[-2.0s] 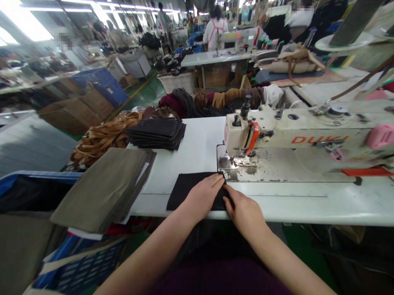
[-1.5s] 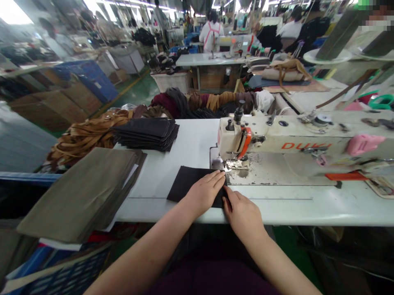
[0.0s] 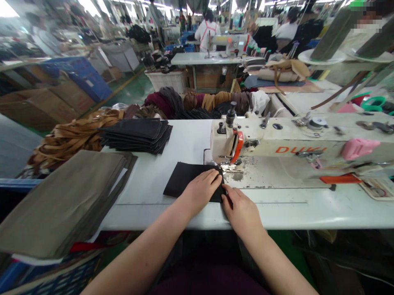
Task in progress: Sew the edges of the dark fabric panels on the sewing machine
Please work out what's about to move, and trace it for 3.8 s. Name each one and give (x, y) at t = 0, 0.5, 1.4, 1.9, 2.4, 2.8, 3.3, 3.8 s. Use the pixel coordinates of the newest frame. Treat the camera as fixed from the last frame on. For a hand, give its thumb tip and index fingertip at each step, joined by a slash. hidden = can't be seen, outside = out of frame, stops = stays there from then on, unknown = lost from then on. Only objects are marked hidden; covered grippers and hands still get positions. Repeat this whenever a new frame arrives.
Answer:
dark folded fabric panel: (194, 182) (194, 173) (195, 154) (195, 152) (194, 156) (175, 174) (187, 199) (190, 197)
left hand: (213, 185)/(221, 178) (213, 201)/(219, 192) (209, 176)/(218, 169) (210, 168)/(216, 166) (184, 163)/(196, 153) (177, 177)/(180, 172) (185, 191)/(186, 177) (193, 193)/(193, 173)
right hand: (226, 195)/(223, 185) (223, 191)/(222, 181) (226, 190)/(224, 175) (227, 190)/(224, 177) (230, 189)/(224, 176) (228, 187)/(225, 177) (233, 195)/(231, 190) (221, 203)/(216, 194)

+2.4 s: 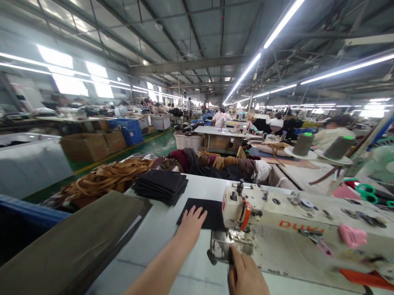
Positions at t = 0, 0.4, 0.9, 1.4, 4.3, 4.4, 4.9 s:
dark folded fabric panel: (203, 214) (183, 232) (189, 271) (194, 268) (202, 251) (203, 252) (203, 246)
left hand: (193, 221)/(205, 211) (184, 236)/(187, 231) (189, 258)/(193, 238) (197, 263)/(200, 235) (223, 268)/(231, 254) (223, 279)/(231, 265) (220, 283)/(230, 271)
right hand: (239, 267)/(232, 246) (236, 263)/(233, 246) (243, 275)/(240, 266) (229, 284)/(223, 269) unknown

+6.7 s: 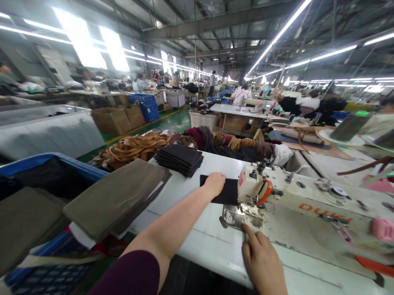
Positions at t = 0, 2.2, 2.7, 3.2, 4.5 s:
dark folded fabric panel: (222, 189) (180, 154) stops
olive fabric panel with dark reverse side: (117, 193) (117, 193) (117, 192) (117, 193) (112, 203)
left hand: (224, 182)/(224, 181) (149, 179)/(150, 176) (132, 194)/(134, 194) (134, 192)/(132, 191) (142, 181)/(144, 180)

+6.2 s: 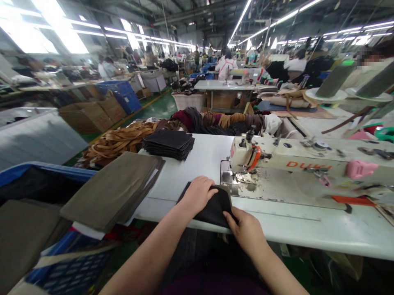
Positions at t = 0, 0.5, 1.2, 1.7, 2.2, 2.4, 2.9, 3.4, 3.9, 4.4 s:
olive fabric panel with dark reverse side: (206, 203) (205, 199) (203, 198) (202, 200) (211, 192) (212, 189) (212, 188) (212, 187) (214, 176) (214, 167)
left hand: (215, 190)/(215, 186) (213, 185)/(211, 187) (212, 185)/(211, 185) (217, 200)/(228, 191) (228, 194)/(237, 187) (229, 191)/(237, 185) (228, 189)/(236, 183) (227, 188)/(235, 182) (226, 201)/(235, 195) (225, 189)/(233, 184)
right hand: (226, 212)/(230, 220) (229, 210)/(230, 196) (230, 208)/(226, 196) (230, 208)/(227, 197) (238, 204)/(236, 194) (238, 201)/(237, 192) (238, 200)/(237, 190) (238, 201)/(236, 192) (239, 199)/(237, 191) (238, 197)/(237, 185)

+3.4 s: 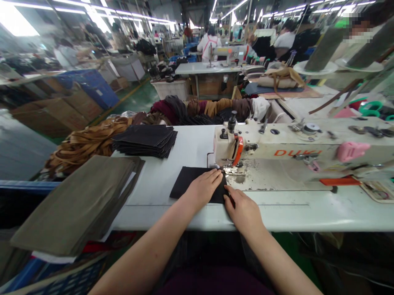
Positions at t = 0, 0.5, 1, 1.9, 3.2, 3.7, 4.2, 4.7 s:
olive fabric panel with dark reverse side: (198, 184) (199, 173) (198, 163) (199, 155) (201, 192) (200, 193) (201, 194) (205, 218)
left hand: (215, 183)/(223, 176) (214, 197)/(223, 190) (212, 184)/(221, 178) (212, 168)/(220, 165) (194, 189)/(192, 174) (195, 196)/(191, 176) (194, 200)/(192, 180) (175, 218)/(182, 213)
right hand: (227, 196)/(225, 186) (228, 194)/(225, 186) (227, 191)/(225, 178) (230, 190)/(226, 178) (233, 188)/(231, 184) (225, 199)/(230, 204) (226, 198)/(230, 205) (243, 191)/(241, 188)

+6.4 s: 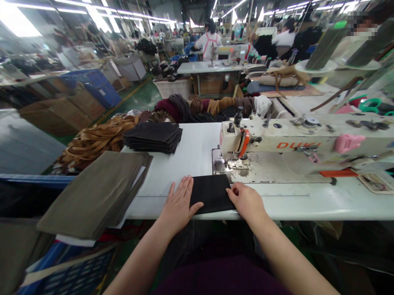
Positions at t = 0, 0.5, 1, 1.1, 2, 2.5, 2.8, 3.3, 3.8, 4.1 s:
olive fabric panel with dark reverse side: (209, 193) (208, 193) (204, 190) (204, 187) (204, 178) (204, 178) (204, 177) (205, 167) (205, 158) (205, 153)
left hand: (201, 202)/(193, 179) (209, 191)/(209, 178) (226, 194)/(228, 180) (226, 191)/(228, 177) (227, 183)/(230, 170) (226, 183)/(230, 170) (225, 183)/(229, 170) (222, 190)/(229, 183) (218, 179)/(227, 172) (219, 173)/(226, 167)
right hand: (229, 190)/(233, 195) (228, 189)/(233, 194) (233, 197)/(232, 189) (233, 196)/(231, 187) (231, 188)/(230, 179) (232, 189)/(230, 180) (232, 190)/(230, 181) (231, 186)/(229, 178) (232, 185)/(230, 172) (233, 184)/(231, 170)

